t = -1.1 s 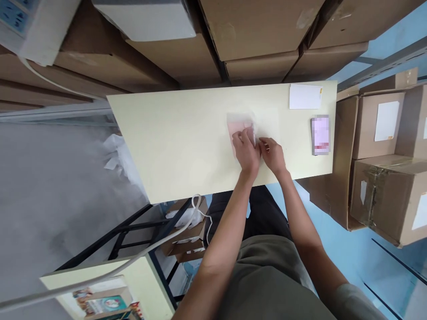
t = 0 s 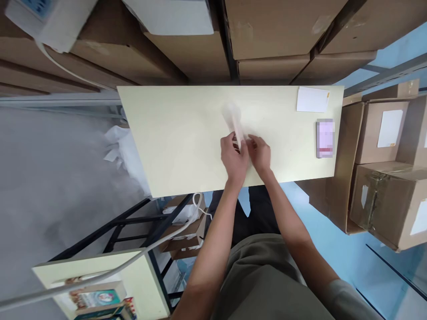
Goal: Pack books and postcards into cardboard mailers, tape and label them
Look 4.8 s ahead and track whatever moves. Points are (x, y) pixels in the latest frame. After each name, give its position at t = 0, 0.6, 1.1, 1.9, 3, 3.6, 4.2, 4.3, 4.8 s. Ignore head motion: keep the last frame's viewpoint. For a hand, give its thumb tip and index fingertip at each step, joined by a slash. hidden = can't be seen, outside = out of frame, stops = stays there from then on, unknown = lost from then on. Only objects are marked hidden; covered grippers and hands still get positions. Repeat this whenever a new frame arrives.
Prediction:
pink packet in a translucent foam sleeve: (236, 127) (241, 132) (186, 130) (151, 113) (150, 120) stops
left hand: (243, 140)/(238, 133) (236, 142)/(235, 139) (182, 139)/(184, 135) (150, 133)/(145, 120) (140, 162)/(131, 149) outside unknown
right hand: (249, 140)/(246, 137) (258, 141)/(254, 137) (204, 140)/(203, 137) (173, 131)/(174, 127) (162, 142)/(167, 132) outside outside outside outside

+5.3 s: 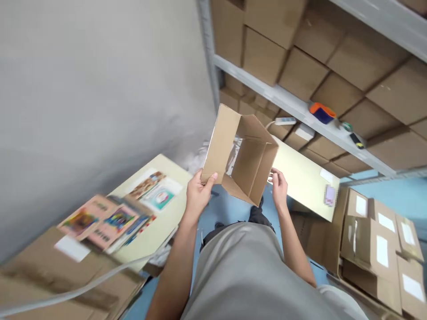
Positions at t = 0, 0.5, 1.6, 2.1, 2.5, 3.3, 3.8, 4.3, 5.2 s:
brown cardboard mailer box: (240, 156) (326, 146) (323, 151) (321, 153) (324, 153) (319, 156) (313, 158) (315, 156) (314, 161)
left hand: (217, 173)/(214, 172) (298, 146)/(292, 148) (296, 156)/(294, 154) (301, 161)/(296, 145) (301, 161)/(308, 135) (301, 153)/(300, 154) (297, 153)/(286, 149) (299, 149)/(294, 153) (303, 150)/(297, 157)
right hand: (274, 173)/(270, 169) (331, 163)/(329, 165) (326, 172)/(324, 170) (323, 170)/(324, 168) (325, 169)/(338, 163) (324, 169)/(323, 170) (324, 168)/(324, 169) (325, 165)/(317, 167) (327, 168)/(318, 171)

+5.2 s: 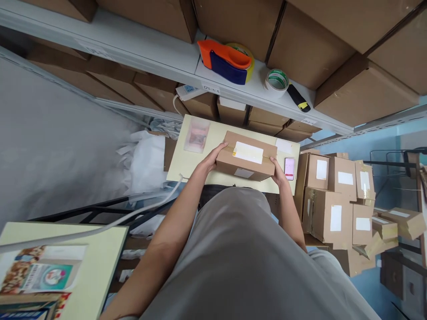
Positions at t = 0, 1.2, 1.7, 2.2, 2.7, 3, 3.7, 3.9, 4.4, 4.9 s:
brown cardboard mailer box: (246, 157) (243, 167) (240, 174) (235, 165) stops
orange and blue tape dispenser with yellow tape: (226, 61) (226, 61) (226, 61) (219, 55) (226, 84) (231, 148) (243, 173) (246, 172) (258, 170) (260, 179)
left hand: (229, 141)/(230, 149) (224, 160)/(222, 147) (231, 139)/(237, 135) (223, 101)/(232, 101) (207, 143)/(208, 140) (223, 168)/(222, 163) (220, 172)/(226, 164) (226, 178)/(233, 170) (229, 183)/(234, 181) (225, 198)/(236, 185)
right hand: (271, 156)/(264, 158) (265, 167)/(270, 158) (259, 148)/(261, 139) (225, 68)/(230, 54) (223, 95)/(231, 87) (225, 161)/(225, 152) (243, 187)/(245, 176) (245, 188)/(248, 176) (255, 185)/(253, 176) (260, 185)/(257, 182)

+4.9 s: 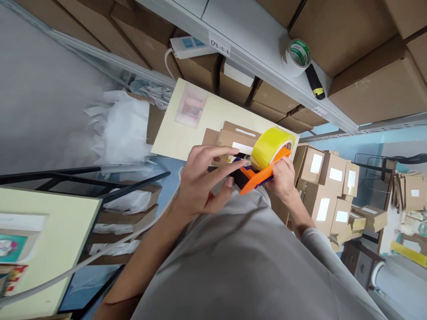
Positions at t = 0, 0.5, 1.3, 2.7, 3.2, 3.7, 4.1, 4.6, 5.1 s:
orange and blue tape dispenser with yellow tape: (264, 164) (264, 165) (264, 165) (247, 164) (262, 174) (266, 156) (264, 156) (255, 157) (254, 155)
left hand: (231, 177)/(248, 163) (232, 187)/(252, 178) (239, 177)/(259, 171) (213, 145)/(220, 151) unknown
right hand: (264, 170)/(261, 166) (265, 174)/(261, 171) (261, 177)/(259, 170) (243, 183)/(251, 173) (255, 189)/(258, 181) (262, 171)/(265, 160) (262, 171)/(265, 162) (252, 164)/(261, 164) (248, 160)/(260, 160)

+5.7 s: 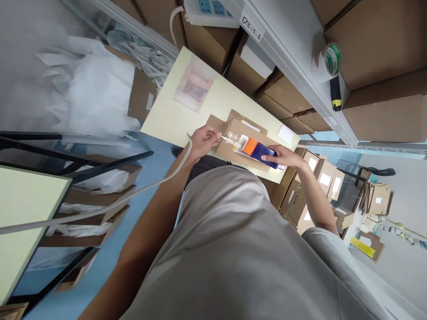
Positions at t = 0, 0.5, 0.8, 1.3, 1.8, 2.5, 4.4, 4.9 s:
brown cardboard mailer box: (241, 139) (241, 139) (241, 139) (241, 139) (241, 139) (241, 139) (240, 129) (243, 120)
orange and blue tape dispenser with yellow tape: (261, 152) (261, 148) (265, 150) (279, 158) (311, 179) (275, 159) (283, 166) (283, 166)
left hand: (224, 135)/(216, 136) (225, 128)/(217, 129) (227, 130)/(219, 126) (230, 134)/(227, 135) (231, 134)/(227, 136) (216, 127)/(212, 127) (203, 139)/(200, 120) (195, 105)/(193, 95)
right hand: (260, 158)/(264, 159) (257, 153)/(263, 155) (256, 154)/(263, 155) (263, 160)/(268, 161) (299, 180)/(302, 181) (265, 160)/(269, 158) (264, 154)/(259, 148) (284, 147)/(274, 139)

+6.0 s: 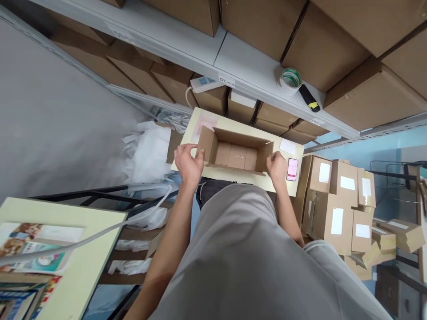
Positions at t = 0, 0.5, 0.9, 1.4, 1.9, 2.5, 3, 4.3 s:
pink packet in a translucent foam sleeve: (206, 123) (206, 123) (204, 127) (197, 122) (231, 130) (237, 149) (228, 159) (237, 157)
left hand: (201, 151)/(199, 148) (195, 139)/(191, 137) (205, 137)/(193, 133) (191, 133)/(188, 130) (220, 142)/(215, 144) (226, 148)/(223, 139) (213, 152)/(212, 140) (231, 160)/(216, 142)
right hand: (269, 156)/(270, 157) (271, 158)/(273, 161) (270, 156)/(275, 161) (265, 155)/(268, 161) (241, 142)/(240, 136) (250, 154)/(240, 145) (241, 160)/(235, 151) (260, 148)/(258, 148)

